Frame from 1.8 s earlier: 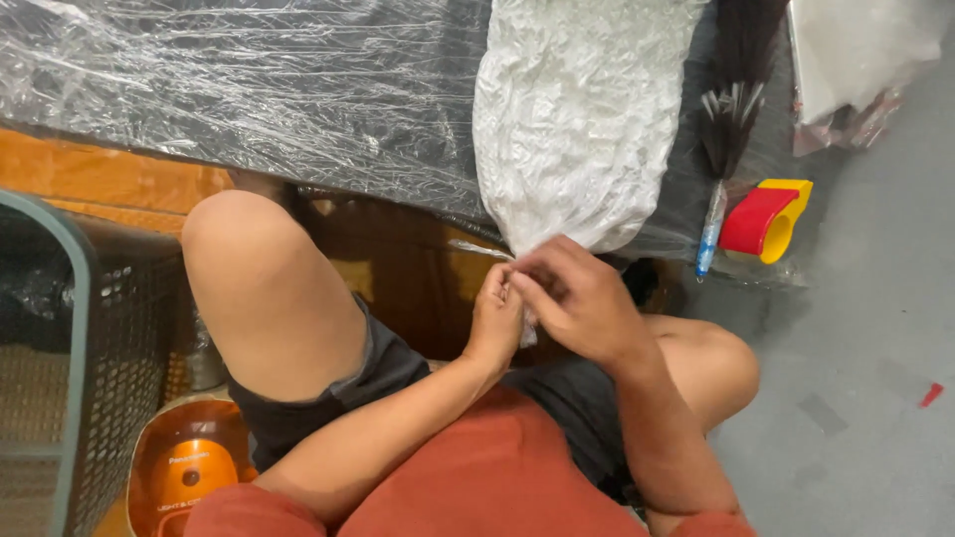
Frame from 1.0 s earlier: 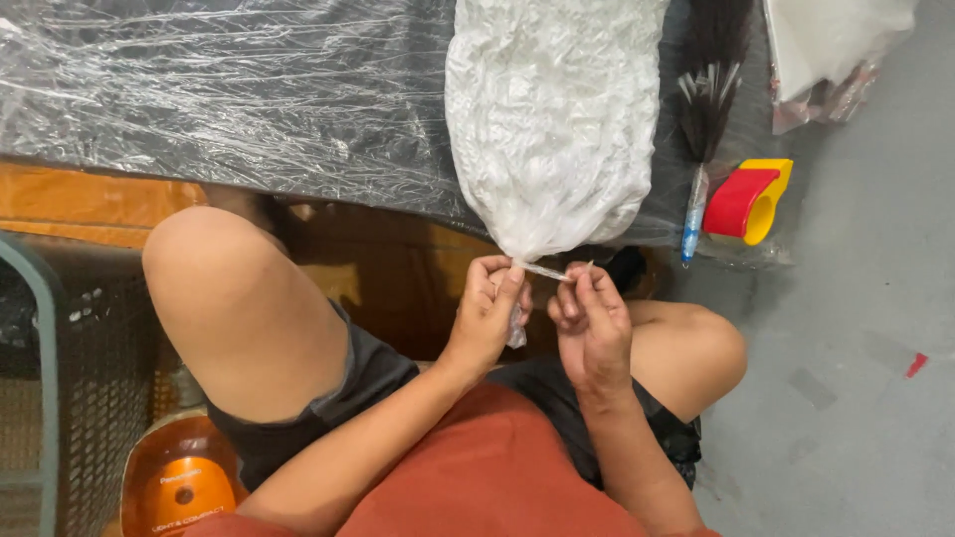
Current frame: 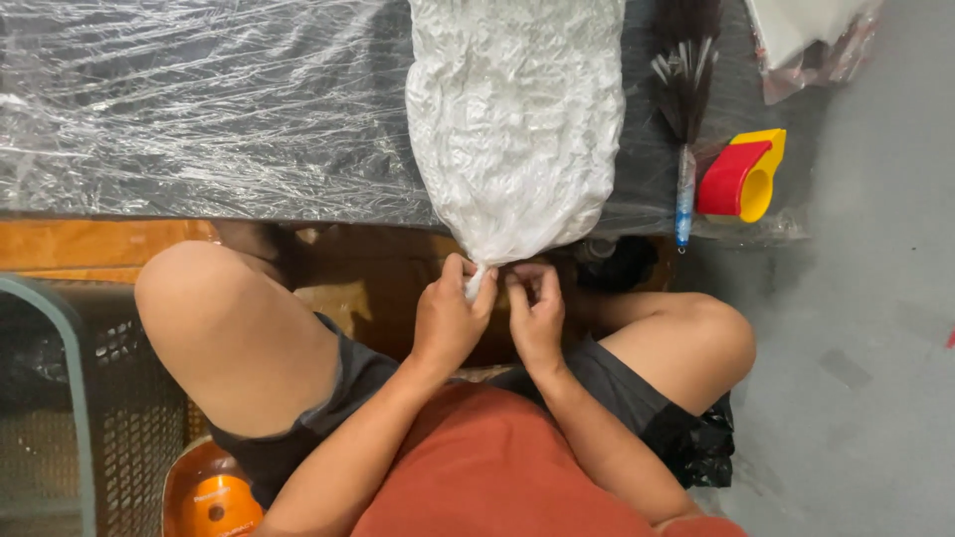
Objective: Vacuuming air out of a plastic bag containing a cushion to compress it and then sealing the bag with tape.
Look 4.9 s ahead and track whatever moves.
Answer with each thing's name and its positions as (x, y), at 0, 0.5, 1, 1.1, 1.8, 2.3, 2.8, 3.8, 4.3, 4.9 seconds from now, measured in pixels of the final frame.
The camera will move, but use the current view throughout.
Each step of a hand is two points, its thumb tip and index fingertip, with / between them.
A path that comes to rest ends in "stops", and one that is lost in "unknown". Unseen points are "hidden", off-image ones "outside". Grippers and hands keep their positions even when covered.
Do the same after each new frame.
white plastic bag with cushion: (516, 92) (526, 97) (530, 99) (533, 99) (566, 98) (601, 64) (598, 38) (556, 13) (539, 11) (533, 15)
thin white plastic tie: (492, 267) (466, 261) (473, 261) (477, 261) hidden hidden hidden hidden hidden hidden
left hand: (493, 275)/(474, 278) (496, 285)/(477, 279) (486, 287)/(459, 261) (490, 288)/(475, 263) (519, 274)/(531, 253) (555, 212)/(557, 192) (575, 254)/(574, 159) (537, 193)/(498, 148) (548, 172)/(492, 121) (552, 175)/(566, 104)
right hand: (503, 280)/(508, 274) (490, 263)/(485, 269) (482, 268)/(491, 246) (485, 268)/(493, 244) (542, 273)/(578, 231) (599, 204)/(590, 205) (624, 175)/(602, 182) (528, 195)/(542, 124) (539, 186)/(539, 110) (540, 160)/(527, 101)

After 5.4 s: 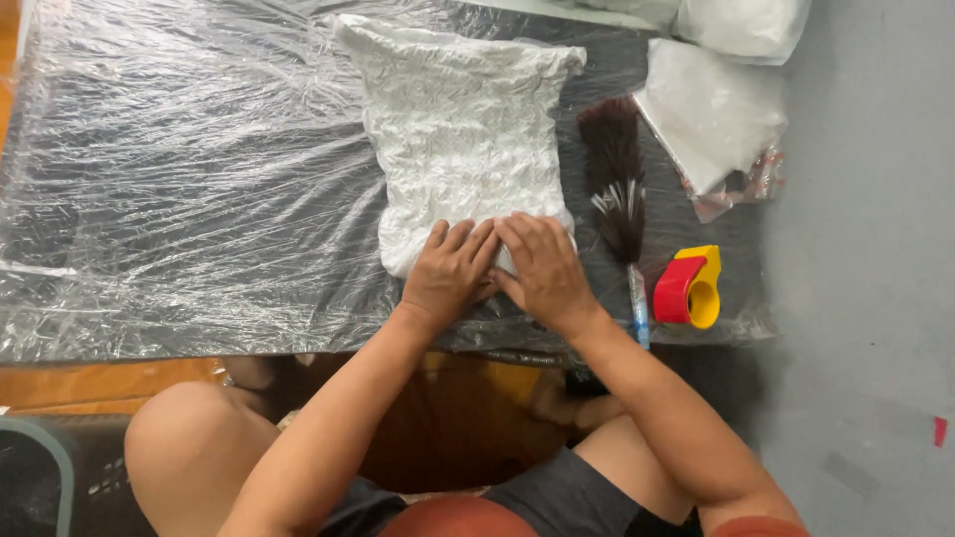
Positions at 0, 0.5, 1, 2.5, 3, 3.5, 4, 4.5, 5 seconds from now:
white plastic bag with cushion: (472, 157) (469, 149) (474, 138) (477, 145) (476, 185) (484, 297) (463, 278) (458, 261) (464, 267)
left hand: (504, 271)/(503, 220) (503, 272)/(500, 199) (513, 248)/(502, 191) (496, 230)/(505, 152) (482, 270)/(503, 204) (492, 396)/(509, 322) (476, 386)/(477, 311) (486, 321)/(461, 274) (503, 285)/(471, 243)
right hand: (486, 277)/(496, 218) (478, 289)/(499, 193) (498, 205)/(512, 181) (502, 195)/(517, 141) (511, 275)/(510, 203) (521, 401)/(529, 321) (483, 381)/(500, 295) (482, 282)/(492, 261) (489, 252)/(491, 252)

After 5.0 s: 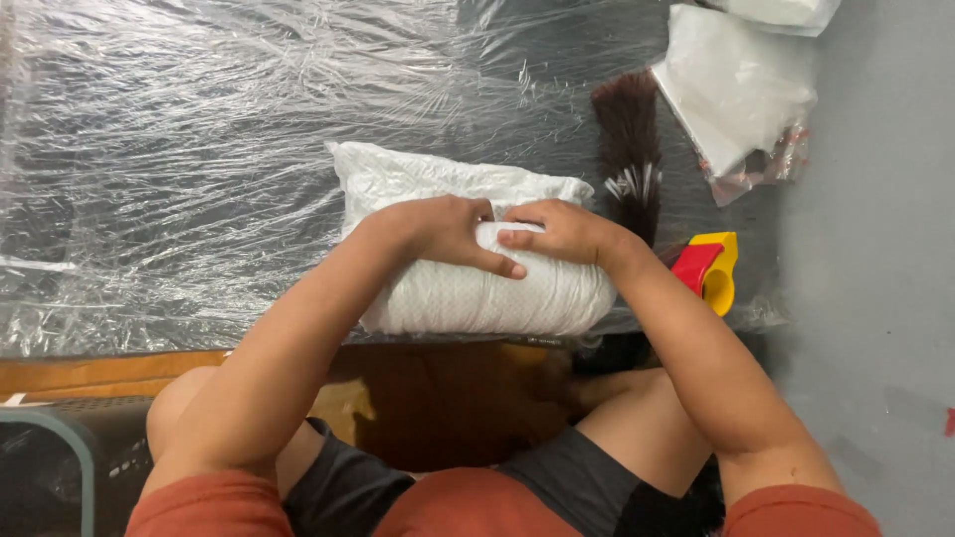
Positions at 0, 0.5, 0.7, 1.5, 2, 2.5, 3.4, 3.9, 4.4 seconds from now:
white plastic bag with cushion: (477, 254) (486, 252) (489, 250) (488, 210) (491, 208) (490, 206) (482, 218) (497, 260) (497, 262)
left hand: (519, 273)/(485, 228) (521, 266)/(485, 228) (522, 255)/(482, 228) (507, 148)/(485, 155) (509, 132)/(475, 146) (512, 128)/(468, 161) (509, 166)/(473, 155) (506, 247)/(481, 215) (518, 233)/(510, 205)
right hand: (503, 238)/(506, 237) (508, 233)/(513, 236) (520, 224)/(525, 213) (501, 119)/(511, 165) (494, 106)/(523, 155) (477, 103)/(521, 151) (503, 152)/(521, 159) (519, 241)/(534, 215) (521, 270)/(537, 230)

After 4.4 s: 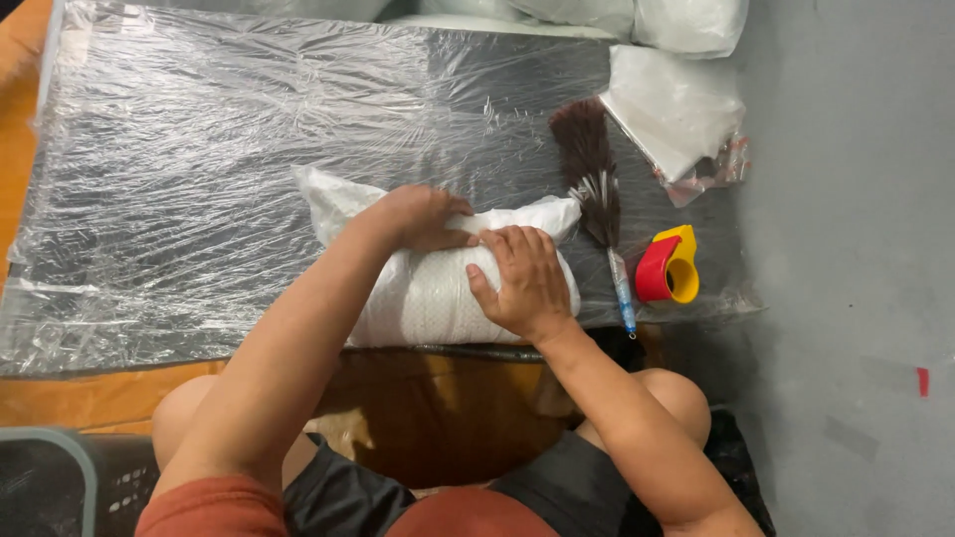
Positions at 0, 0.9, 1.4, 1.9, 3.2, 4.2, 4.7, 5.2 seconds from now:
white plastic bag with cushion: (451, 268) (454, 281) (459, 289) (467, 253) (471, 213) (480, 199) (476, 210) (470, 228)
left hand: (470, 243)/(464, 220) (476, 334)/(462, 228) (475, 350)/(473, 254) (479, 325)/(482, 232) (470, 289)/(483, 218) (464, 278)/(477, 203) (464, 279)/(478, 205) (483, 286)/(509, 233)
right hand: (466, 269)/(480, 235) (472, 266)/(488, 234) (469, 349)/(499, 258) (483, 318)/(502, 236) (484, 273)/(508, 221) unknown

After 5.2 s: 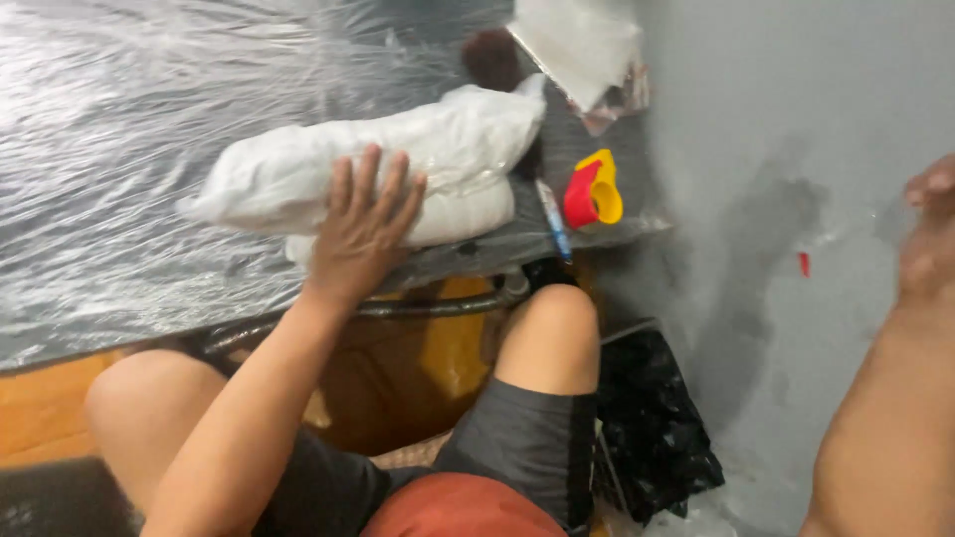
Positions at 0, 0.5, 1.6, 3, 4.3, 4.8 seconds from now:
strip of clear tape: hidden (453, 189) (452, 219) (434, 216) (450, 218) (441, 222)

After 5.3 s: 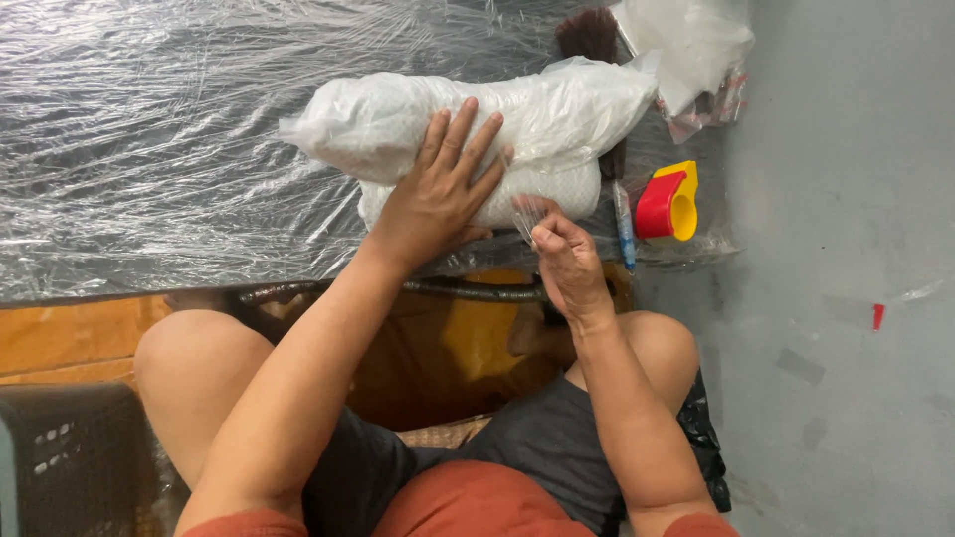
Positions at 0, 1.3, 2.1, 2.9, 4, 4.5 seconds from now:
strip of clear tape: (527, 197) (508, 190) (513, 192) (513, 193) (510, 193) (506, 196)
left hand: (479, 233)/(508, 152) (479, 218)/(504, 127) stops
right hand: (537, 225)/(543, 251) (505, 248)/(502, 256) (493, 237)/(496, 241) (492, 237)/(498, 237) (491, 239)/(499, 241) (498, 239)/(510, 275)

